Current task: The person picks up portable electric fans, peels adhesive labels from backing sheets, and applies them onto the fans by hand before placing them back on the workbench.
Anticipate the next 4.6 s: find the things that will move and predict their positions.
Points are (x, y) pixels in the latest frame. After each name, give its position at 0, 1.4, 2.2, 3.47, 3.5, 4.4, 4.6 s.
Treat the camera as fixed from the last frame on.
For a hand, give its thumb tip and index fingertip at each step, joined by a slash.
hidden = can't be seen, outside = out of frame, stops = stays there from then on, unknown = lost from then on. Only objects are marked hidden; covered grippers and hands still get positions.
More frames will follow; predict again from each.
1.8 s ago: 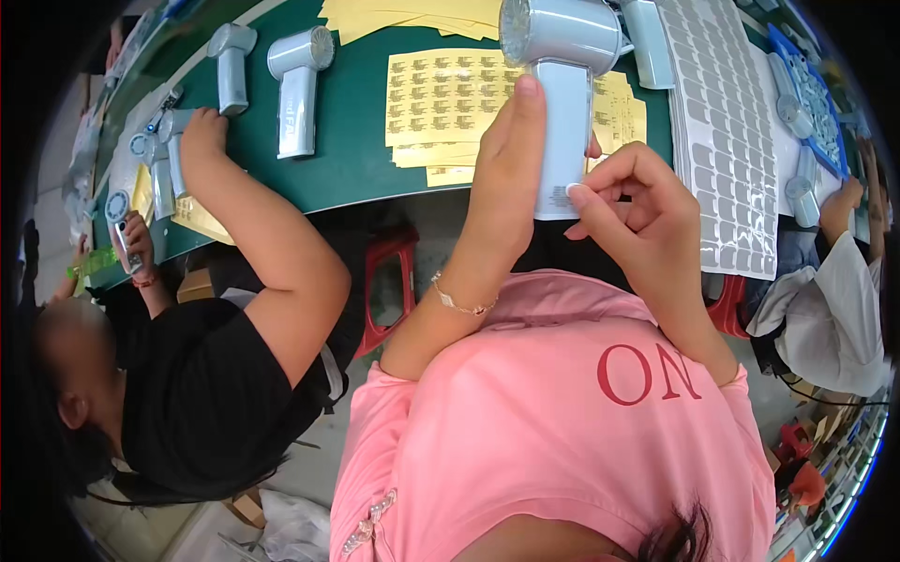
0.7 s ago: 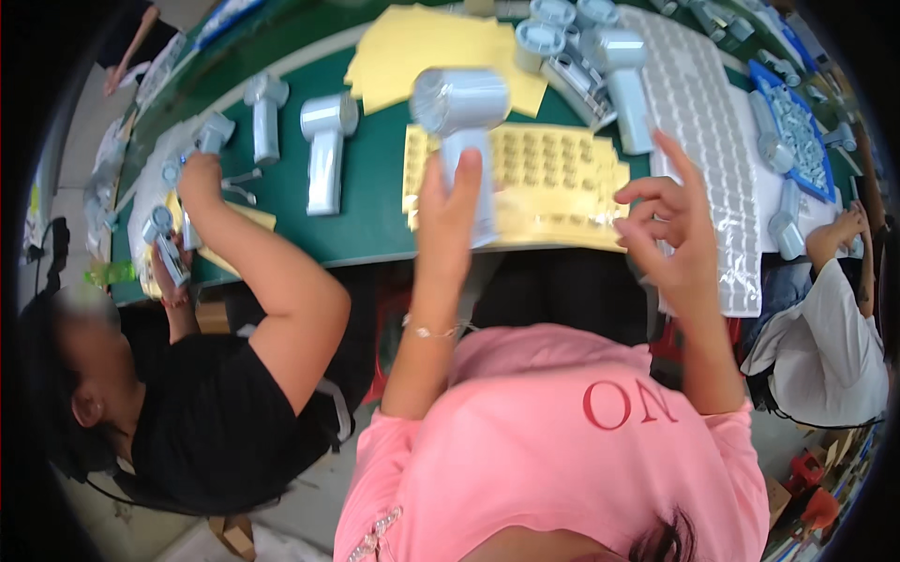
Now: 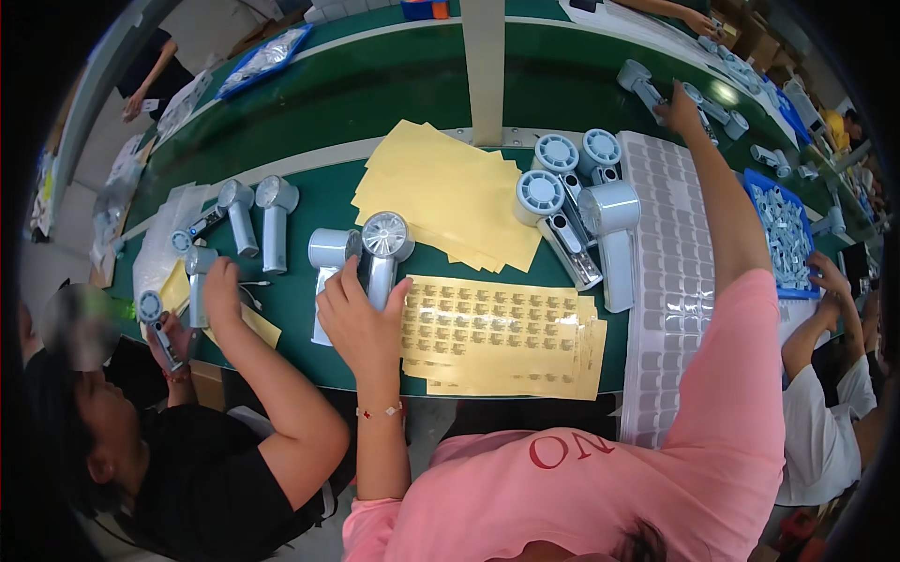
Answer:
light blue handheld fan: (644, 89) (555, 320) (555, 315) (539, 322) (536, 327) (529, 370) (528, 370)
small white applicator tab: hidden (581, 326) (580, 371) (590, 388) (588, 394) (534, 427) (533, 428)
left hand: (399, 282)/(353, 260) (565, 323)/(534, 334) (565, 308)/(533, 330) (541, 308)/(548, 325) (529, 307)/(558, 327) (490, 321)/(575, 348) (488, 322)/(573, 350)
right hand: (655, 105)/(676, 74) (581, 330)/(586, 330) (587, 370)/(593, 370) (589, 390)/(593, 388) (589, 394)/(592, 391) (541, 428)/(547, 419) (541, 430)/(547, 421)

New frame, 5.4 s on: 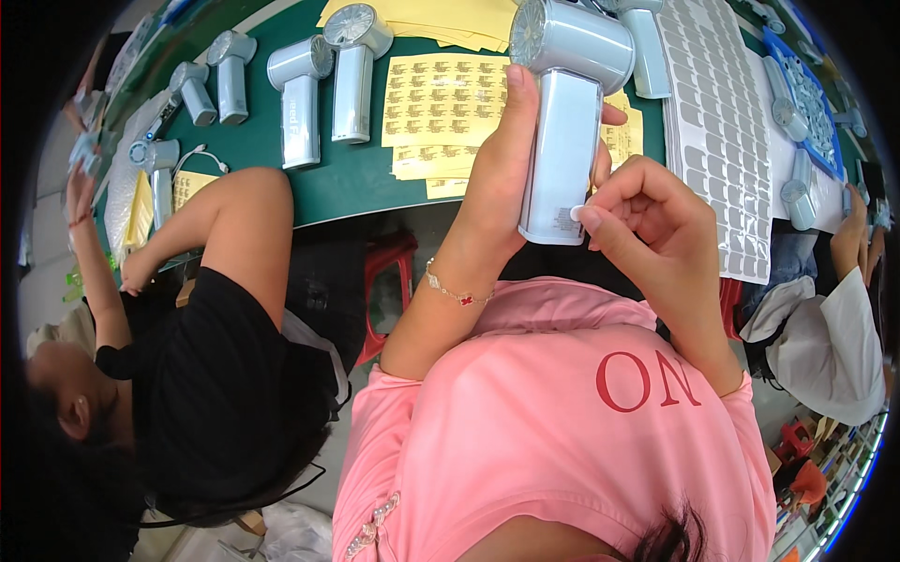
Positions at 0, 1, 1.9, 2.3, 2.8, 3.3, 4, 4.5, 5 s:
light blue handheld fan: (565, 112) (511, 104) (443, 39) (424, 44) (421, 52) stops
light blue handheld fan: hidden hidden hidden outside (598, 111) (456, 89) (581, 117) (583, 119) (575, 106)
small white applicator tab: (578, 212) (659, 161) hidden hidden hidden hidden (599, 156) (598, 152) (639, 186)
left hand: (497, 61)/(613, 119) (437, 78)/(561, 86) (468, 47)/(414, 49) (456, 67)/(397, 35) (540, 99)/(617, 104) (421, 87)/(489, 72) (593, 111)/(557, 128) (600, 116)/(557, 124) (578, 86)/(567, 123)
right hand: (584, 215)/(598, 208) (640, 175)/(680, 158) unknown

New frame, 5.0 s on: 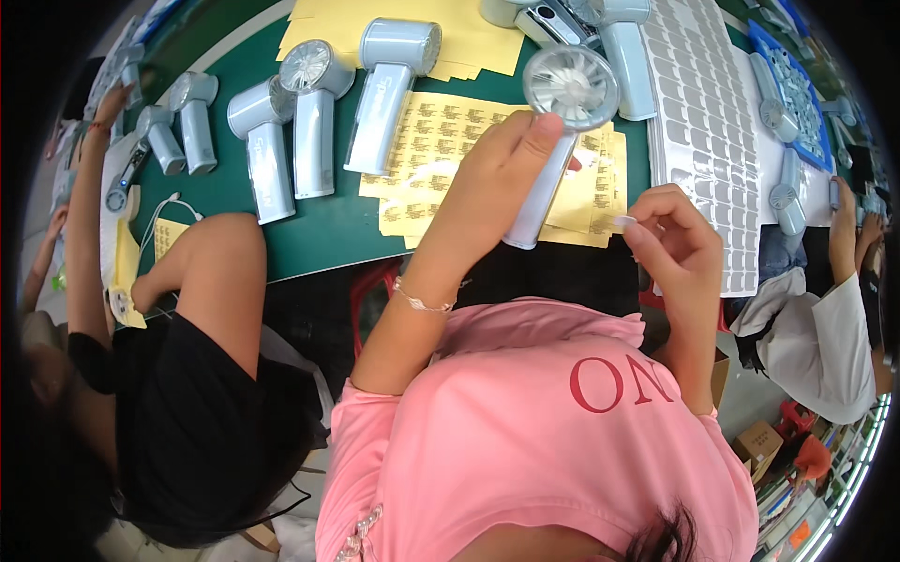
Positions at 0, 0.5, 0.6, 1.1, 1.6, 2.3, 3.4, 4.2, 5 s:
light blue handheld fan: (555, 138) (530, 147) (532, 150) (536, 160) (533, 162) (504, 166) (347, 61) (351, 39) (345, 53)
light blue handheld fan: hidden hidden hidden hidden hidden hidden outside hidden (525, 173)
small white applicator tab: (623, 221) (555, 266) (551, 272) (550, 281) (546, 276) (546, 261) hidden hidden hidden
left hand: (559, 121)/(547, 152) (431, 98)/(587, 128) (441, 98)/(590, 137) (450, 104)/(598, 153) (442, 107)/(596, 152) (416, 129)/(559, 147) (375, 70)/(305, 63) (372, 39)/(317, 55) (463, 137)/(557, 136)
right hand: (624, 226)/(631, 223) (565, 266)/(572, 254) (559, 271)/(567, 259) (559, 278)/(566, 269) (554, 274)/(561, 266) (542, 262)/(569, 255) unknown

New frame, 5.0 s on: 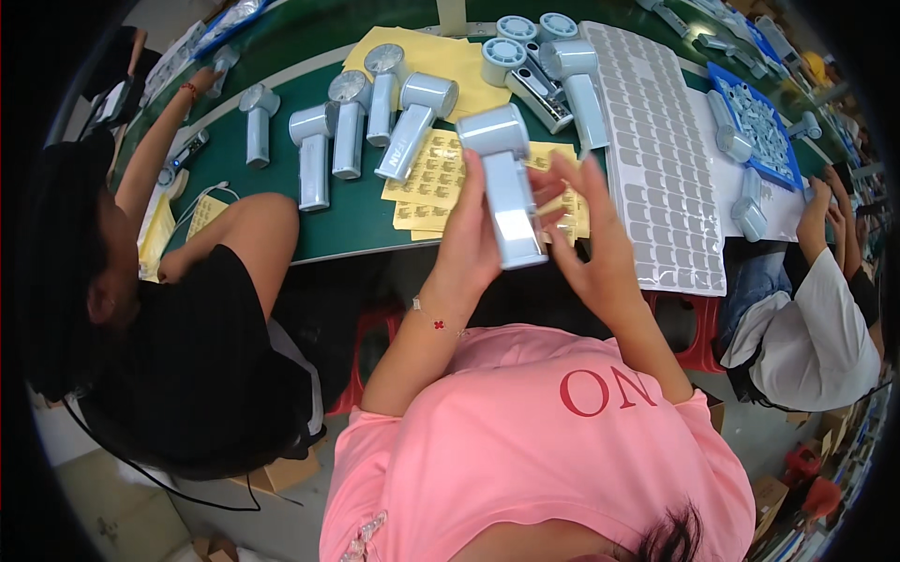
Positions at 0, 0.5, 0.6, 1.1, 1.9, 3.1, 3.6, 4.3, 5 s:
light blue handheld fan: (503, 177) (502, 142) (517, 150) (526, 162) (511, 143) (505, 153) (504, 160) (493, 172) (435, 166)
small white applicator tab: hidden (561, 181) (553, 188) (558, 195) (568, 210) (515, 226) (513, 232) (504, 254) (559, 180)
left hand: (460, 149)/(527, 154) (492, 111)/(514, 154) (527, 132)/(513, 163) (547, 153)/(514, 168) (485, 105)/(537, 153) (452, 112)/(537, 156) (458, 119)/(538, 163) (426, 142)/(525, 157) (390, 150)/(460, 151)
right hand: (566, 219)/(575, 159) (563, 184)/(570, 187) (557, 191)/(566, 194) (555, 194)/(565, 198) (576, 216)/(581, 215) (529, 228)/(535, 229) (521, 240)/(536, 237) (512, 265)/(529, 259) (568, 181)/(572, 183)

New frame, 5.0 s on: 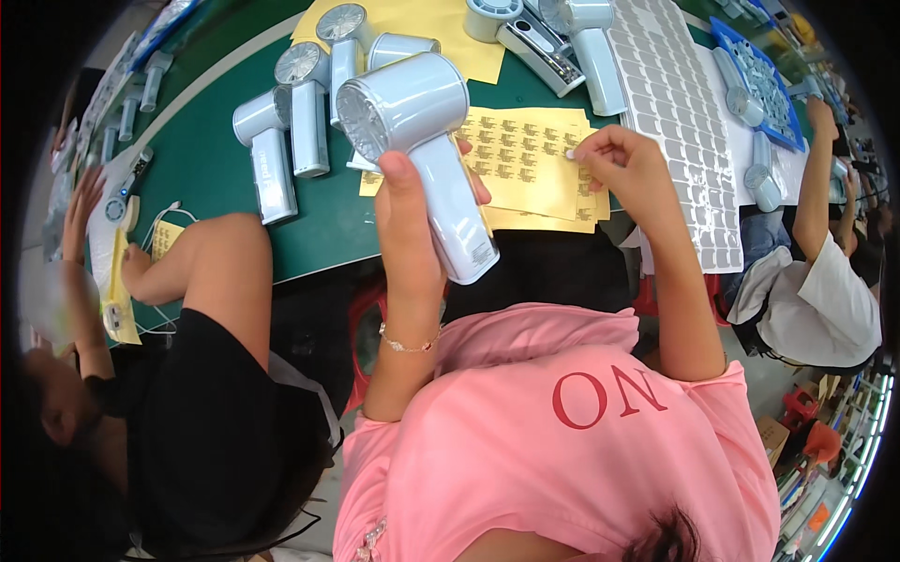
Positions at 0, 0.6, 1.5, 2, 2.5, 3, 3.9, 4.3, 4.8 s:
light blue handheld fan: (427, 157) (445, 146) (519, 167) (482, 142) (448, 147) (482, 153) (492, 162) (487, 163) (484, 162)
small white applicator tab: (571, 153) (564, 141) (553, 141) stops
gray oval sticker: hidden hidden hidden hidden (720, 218) (578, 232) (547, 217) (542, 215) (539, 219)
left hand: (367, 148)/(455, 130) (406, 145)/(476, 127) (450, 117)/(549, 140) (459, 107)/(511, 125) (411, 112)/(475, 113) (451, 116)/(499, 113) (472, 118)/(514, 119) (472, 121)/(513, 121) (471, 123)/(507, 122)
right hand: (578, 152)/(582, 153) (567, 141)/(582, 129) (689, 154)/(687, 145) (695, 153)/(691, 143) (725, 221)/(720, 190) (594, 233)/(590, 216) (563, 224)/(560, 210) (558, 226)/(556, 211) (553, 220)/(554, 208)

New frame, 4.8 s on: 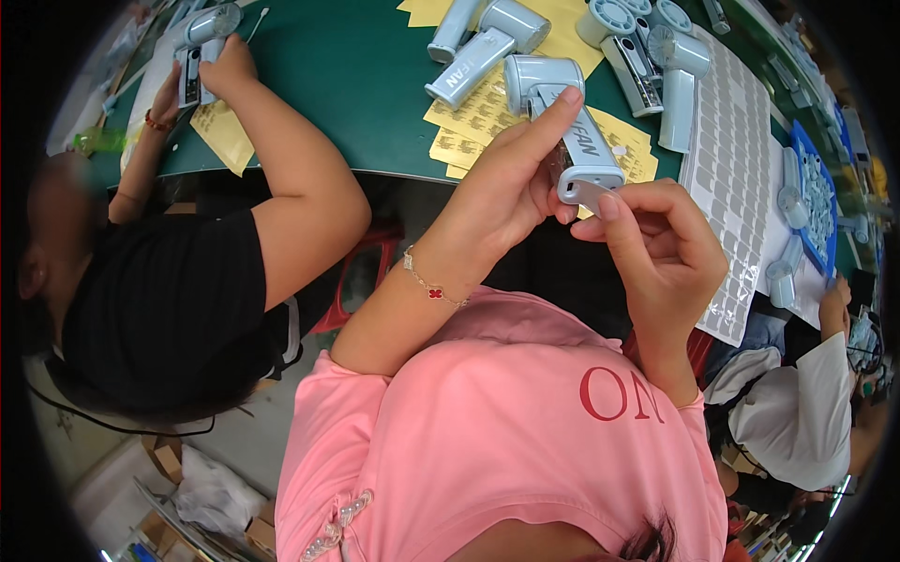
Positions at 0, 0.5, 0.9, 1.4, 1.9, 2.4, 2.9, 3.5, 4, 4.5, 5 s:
light blue handheld fan: (565, 125) (563, 128) (560, 128) (549, 123) (573, 153) (502, 64) (398, 37) (171, 73) stops
light blue handheld fan: hidden hidden hidden hidden hidden outside outside (689, 6) (559, 109) (629, 100) (633, 94)
gray oval sticker: (592, 197) (591, 198) (589, 196) (590, 199) (590, 230) hidden hidden hidden hidden hidden hidden
left hand: (564, 94)/(592, 110) (560, 97)/(592, 114) (559, 97)/(591, 115) (549, 104)/(587, 117) (562, 129)/(605, 150) (501, 58)/(516, 63) (432, 43)/(369, 37) (543, 112)/(520, 75) (532, 94)/(575, 116) (635, 121)/(593, 128) (639, 126)/(596, 130)
right hand: (604, 202)/(609, 193) (603, 203)/(608, 199) (600, 202)/(605, 201) (587, 198)/(615, 197) (592, 227)/(638, 175) (733, 185)/(653, 142) outside (739, 101)/(712, 102) (646, 164)/(650, 158) (633, 172)/(640, 170) (624, 157)/(633, 160)

